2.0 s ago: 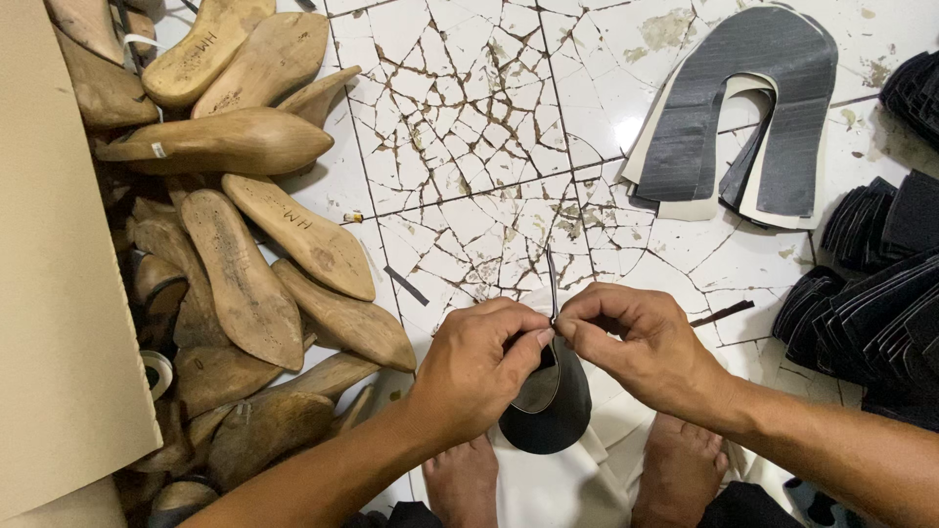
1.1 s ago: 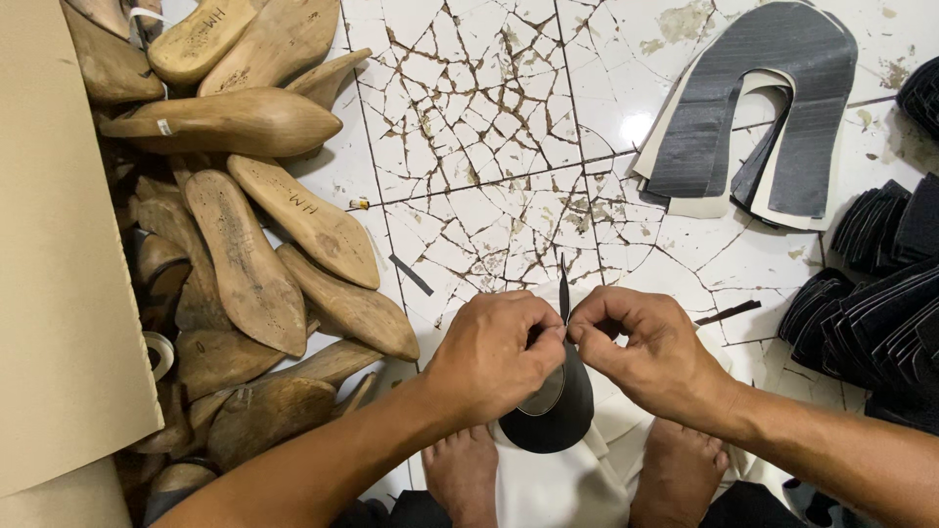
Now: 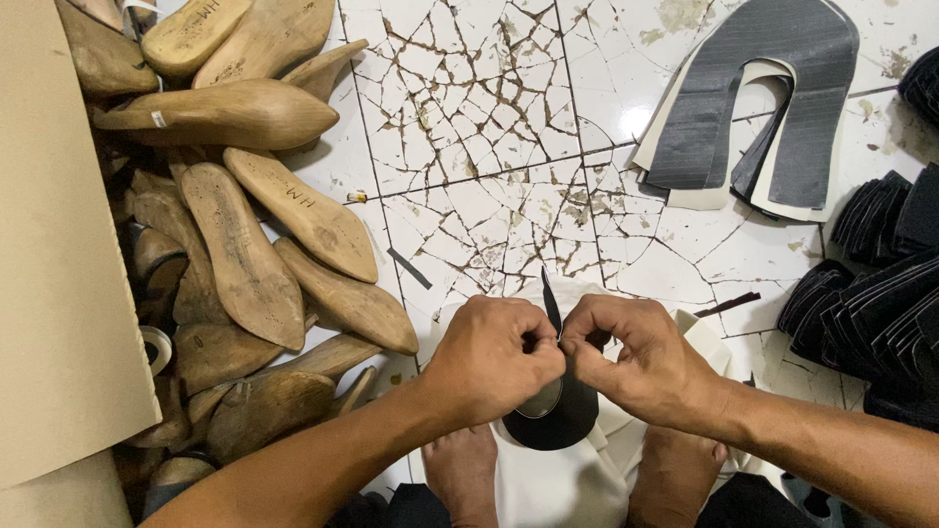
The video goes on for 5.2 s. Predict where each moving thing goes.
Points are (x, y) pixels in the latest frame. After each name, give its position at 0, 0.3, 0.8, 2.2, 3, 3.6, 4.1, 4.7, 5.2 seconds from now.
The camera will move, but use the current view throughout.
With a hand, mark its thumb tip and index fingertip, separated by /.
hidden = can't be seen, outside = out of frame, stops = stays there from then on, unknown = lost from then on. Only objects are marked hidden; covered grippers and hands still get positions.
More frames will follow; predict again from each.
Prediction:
left hand: (551, 355)/(538, 355) (542, 336)/(542, 343) (548, 333)/(546, 343) (551, 352)/(540, 353) (546, 347)/(539, 352) (545, 363)/(543, 365) (544, 338)/(548, 337) (553, 348)/(540, 352) (546, 331)/(553, 332)

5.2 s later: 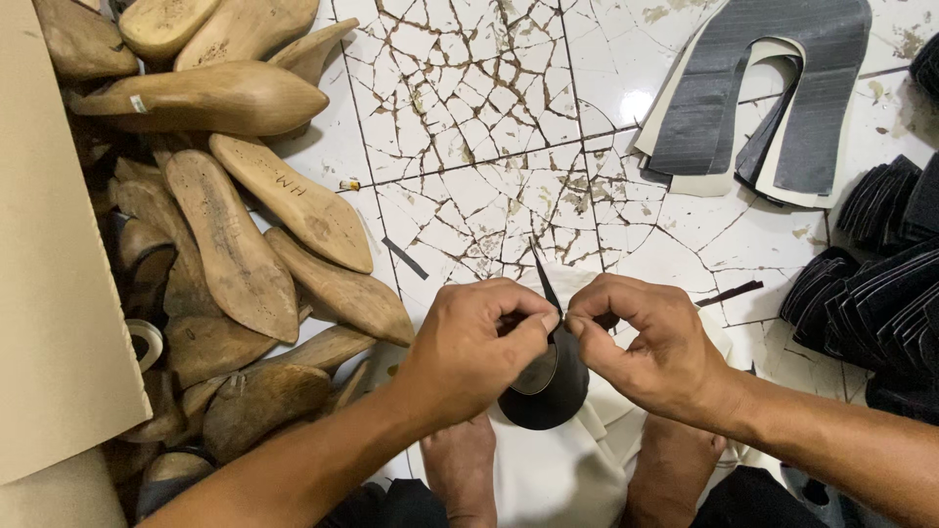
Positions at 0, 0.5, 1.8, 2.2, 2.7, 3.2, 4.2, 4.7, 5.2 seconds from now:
black leather shoe upper piece: (559, 380) (558, 390) (564, 377) (561, 382) (561, 374) (560, 389) (557, 391) (560, 372) (578, 303)
left hand: (545, 323)/(551, 323) (554, 321)/(557, 317) (559, 315)/(564, 303) (558, 315)/(557, 317) (561, 304)/(560, 303) (565, 314)/(558, 312) (563, 316)/(556, 316) (533, 293)/(539, 293) (541, 367)/(543, 364)
right hand: (582, 333)/(578, 329) (575, 328)/(574, 329) (581, 314)/(579, 312) (583, 317)/(581, 313) (579, 312)/(574, 307) (589, 316)/(585, 317) (588, 317)/(582, 321) (589, 311)/(579, 244) (598, 249)/(587, 224)

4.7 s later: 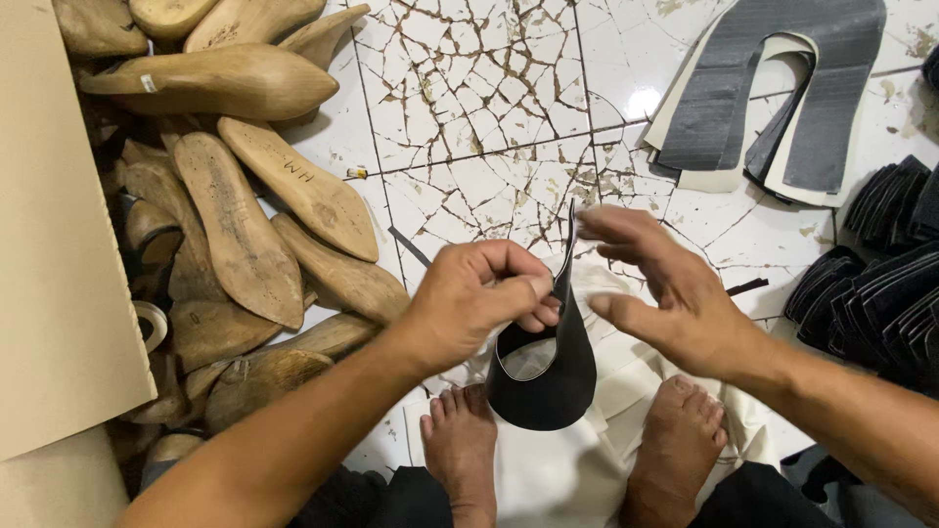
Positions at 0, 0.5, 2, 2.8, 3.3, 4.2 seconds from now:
black leather shoe upper piece: (565, 364) (584, 296) (522, 246) (527, 247) (532, 249) (547, 257)
left hand: (540, 284)/(546, 285) (546, 359)/(547, 357) (528, 283)/(515, 258) (536, 288)/(518, 268) (541, 301)/(544, 299) (548, 320)/(549, 312)
right hand: (596, 304)/(587, 237) (605, 243)/(595, 217) (596, 300)/(576, 304) (604, 280)/(587, 288) (580, 309)/(578, 289) (577, 319)/(563, 330)

